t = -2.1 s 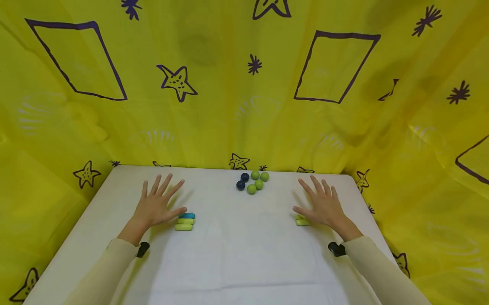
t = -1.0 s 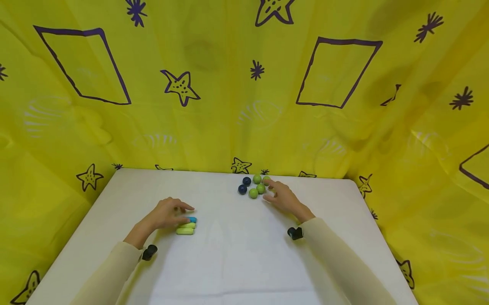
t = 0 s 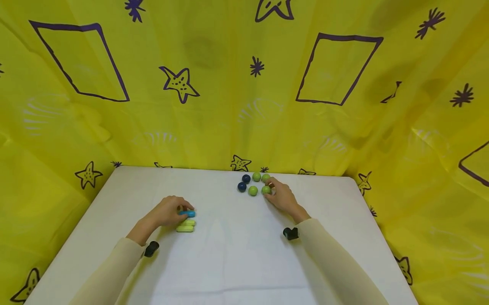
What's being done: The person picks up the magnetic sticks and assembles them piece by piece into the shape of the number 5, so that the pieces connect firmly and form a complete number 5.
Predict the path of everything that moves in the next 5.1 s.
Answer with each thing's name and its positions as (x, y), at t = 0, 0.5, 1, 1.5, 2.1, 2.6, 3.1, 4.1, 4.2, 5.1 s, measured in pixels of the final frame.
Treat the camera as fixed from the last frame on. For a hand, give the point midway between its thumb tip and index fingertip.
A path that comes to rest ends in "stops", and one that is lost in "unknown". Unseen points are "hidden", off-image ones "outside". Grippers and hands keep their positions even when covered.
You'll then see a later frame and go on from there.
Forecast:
blue magnetic stick: (187, 213) (188, 213) (191, 210) (199, 210) (224, 210) (238, 210) (247, 211) stops
green magnetic ball: (266, 191) (268, 192) (267, 201) (263, 208) stops
left hand: (193, 214) (194, 214) (197, 212) (205, 211) (230, 212) (245, 212) (253, 211) (254, 210) (253, 207) (247, 187)
right hand: (268, 191) (269, 192) (269, 201) (265, 210) stops

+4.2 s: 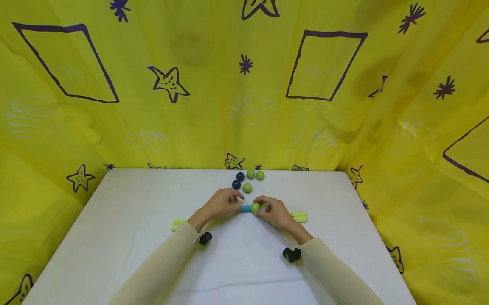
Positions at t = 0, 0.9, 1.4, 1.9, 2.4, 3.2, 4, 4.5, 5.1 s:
dark blue magnetic ball: (236, 185) (236, 185) (236, 185) (236, 185) (235, 186) (227, 199) (227, 204) stops
left hand: (247, 204) (240, 185) (241, 185) (241, 185) (240, 187) (232, 200) (232, 205) stops

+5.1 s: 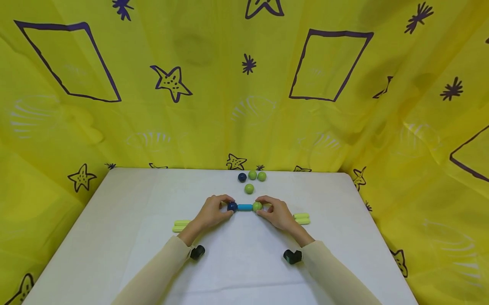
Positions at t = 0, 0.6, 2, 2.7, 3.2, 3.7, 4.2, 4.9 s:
lime green magnetic stick: (183, 223) (183, 223) (183, 223) (183, 223) (184, 219) (185, 217) (191, 213) (208, 215)
left hand: (238, 208) (235, 203) (216, 206) (188, 218) (189, 219) (191, 217) (196, 214) (215, 213)

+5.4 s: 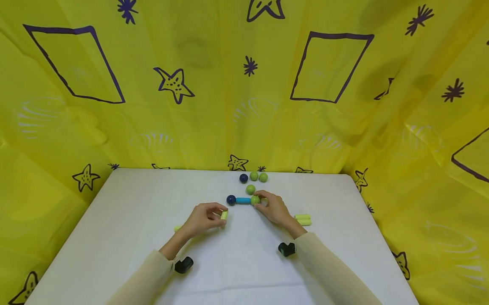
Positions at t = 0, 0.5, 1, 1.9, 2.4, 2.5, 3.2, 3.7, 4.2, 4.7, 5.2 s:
left hand: (230, 217) (236, 213) (236, 212) (237, 212) (239, 213) (239, 214) (239, 214) (233, 207) (232, 196) (240, 186) (252, 186)

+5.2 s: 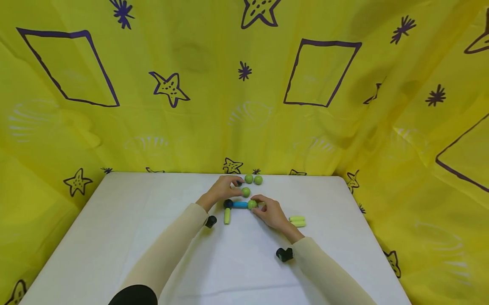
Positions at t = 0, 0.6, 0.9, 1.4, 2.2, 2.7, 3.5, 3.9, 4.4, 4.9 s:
lime green magnetic stick: (227, 216) (229, 216) (229, 217) (229, 217) (229, 215) (229, 213) (229, 207) stops
green magnetic ball: (246, 192) (246, 192) (246, 192) (244, 191) (231, 188) (225, 197) (223, 216) stops
left hand: (247, 188) (253, 192) (253, 193) (251, 192) (236, 189) (229, 198) (228, 217) (230, 219) (229, 221) (227, 222)
right hand: (255, 205) (256, 206) (257, 206) (257, 206) (256, 204) (255, 202) (255, 197) (255, 195) (253, 190) (236, 201)

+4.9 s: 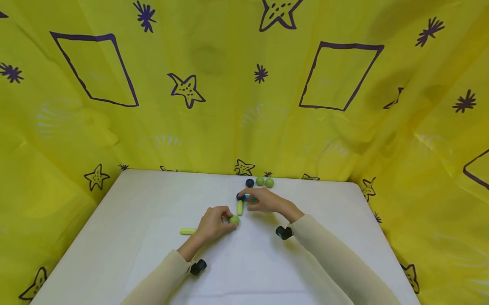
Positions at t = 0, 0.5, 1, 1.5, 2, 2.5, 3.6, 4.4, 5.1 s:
right hand: (247, 203) (244, 211) (243, 210) (243, 208) (245, 209) (245, 210) (276, 207) (305, 218) (308, 225)

